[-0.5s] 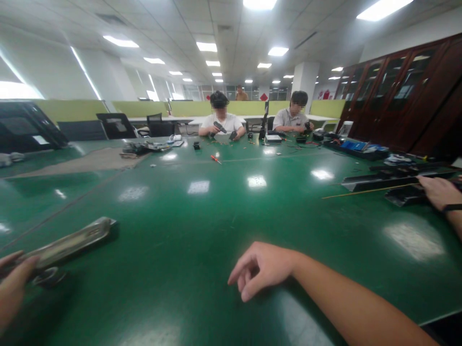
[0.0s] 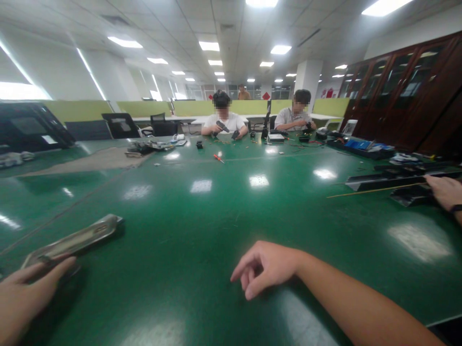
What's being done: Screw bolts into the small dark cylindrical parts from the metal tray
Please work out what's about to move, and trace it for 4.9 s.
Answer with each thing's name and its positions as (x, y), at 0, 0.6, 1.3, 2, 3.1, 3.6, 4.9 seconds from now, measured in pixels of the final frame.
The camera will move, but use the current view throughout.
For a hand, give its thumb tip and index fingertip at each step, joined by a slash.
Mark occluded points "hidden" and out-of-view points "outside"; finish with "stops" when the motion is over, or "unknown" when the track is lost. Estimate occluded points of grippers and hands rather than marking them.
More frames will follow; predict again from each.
dark cylindrical part with metal band and shaft: (131, 261) (181, 256) (233, 279) (228, 266) (230, 271) (230, 271) (229, 266)
right hand: (249, 312)/(230, 287) (253, 246)/(244, 242) (247, 277)/(244, 277) (237, 268)/(230, 255) (236, 274)/(237, 276) (241, 276)/(241, 274) (246, 267)/(245, 265)

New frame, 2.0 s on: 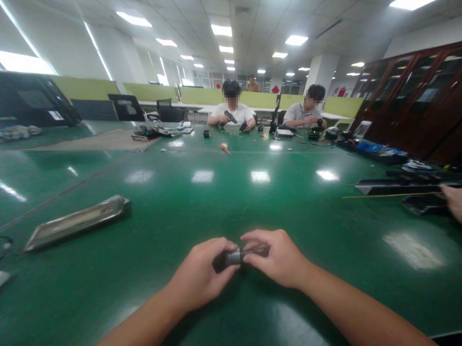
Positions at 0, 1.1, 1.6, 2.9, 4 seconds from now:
right hand: (245, 259)/(238, 246) (245, 265)/(244, 267) (248, 268)/(248, 265) (254, 259)/(252, 257) (257, 255)/(256, 254)

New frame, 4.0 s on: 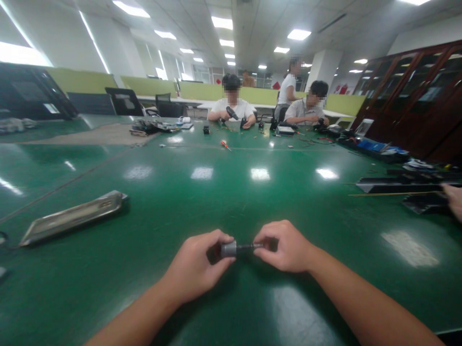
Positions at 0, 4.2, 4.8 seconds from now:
dark cylindrical part with metal band and shaft: (234, 250) (67, 233) (67, 233)
right hand: (257, 252)/(256, 251) (261, 288)/(240, 262) (263, 294)/(241, 264)

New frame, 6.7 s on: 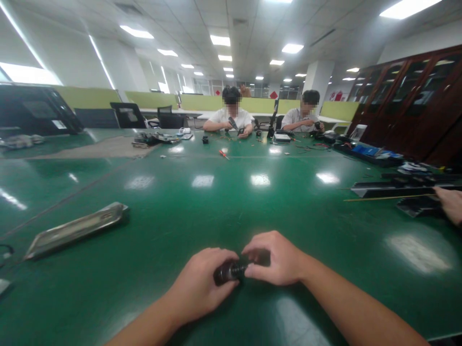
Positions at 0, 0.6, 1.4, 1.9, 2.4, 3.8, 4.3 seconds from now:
left hand: (231, 281)/(238, 266) (232, 278)/(238, 256) (234, 281)/(238, 271) (233, 281)/(238, 272) (231, 280)/(237, 270) (230, 275)/(235, 266) (229, 274)/(233, 266)
right hand: (245, 278)/(242, 260) (242, 279)/(238, 272) (243, 282)/(242, 278) (245, 282)/(245, 278) (246, 279)/(245, 276) (247, 277)/(248, 274) (248, 275)/(248, 273)

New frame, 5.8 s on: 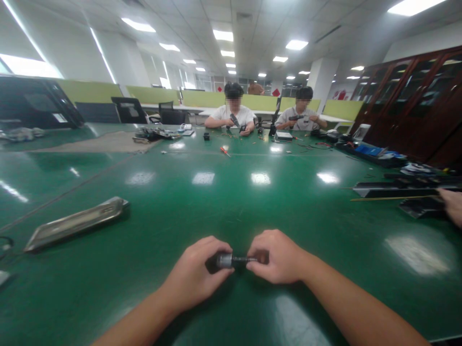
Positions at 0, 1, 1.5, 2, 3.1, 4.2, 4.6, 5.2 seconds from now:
dark cylindrical part with metal band and shaft: (231, 260) (216, 240) (166, 239) (98, 237) (90, 240) (90, 240) (132, 230) (161, 223)
left hand: (228, 266)/(231, 257) (219, 247)/(220, 228) unknown
right hand: (250, 268)/(250, 265) (253, 258)/(254, 256) (251, 259)/(251, 256) (243, 261)/(240, 256) (248, 270)/(238, 257) (250, 277)/(238, 261) (250, 278)/(238, 262) (248, 263)/(240, 249)

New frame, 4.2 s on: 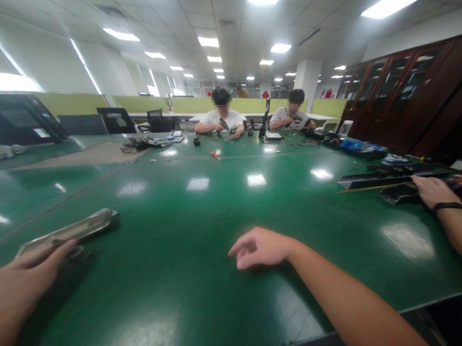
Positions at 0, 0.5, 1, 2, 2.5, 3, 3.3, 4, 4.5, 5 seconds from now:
dark cylindrical part with metal band and shaft: (77, 253) (120, 240) (150, 230) (215, 263) (221, 261) (220, 259) stops
right hand: (237, 273)/(227, 260) (238, 274)/(228, 261) (235, 260)/(229, 249) (228, 278)/(230, 255) (228, 277)/(228, 259) (223, 264)/(227, 268) (226, 262)/(228, 265) (227, 262)/(230, 263) stops

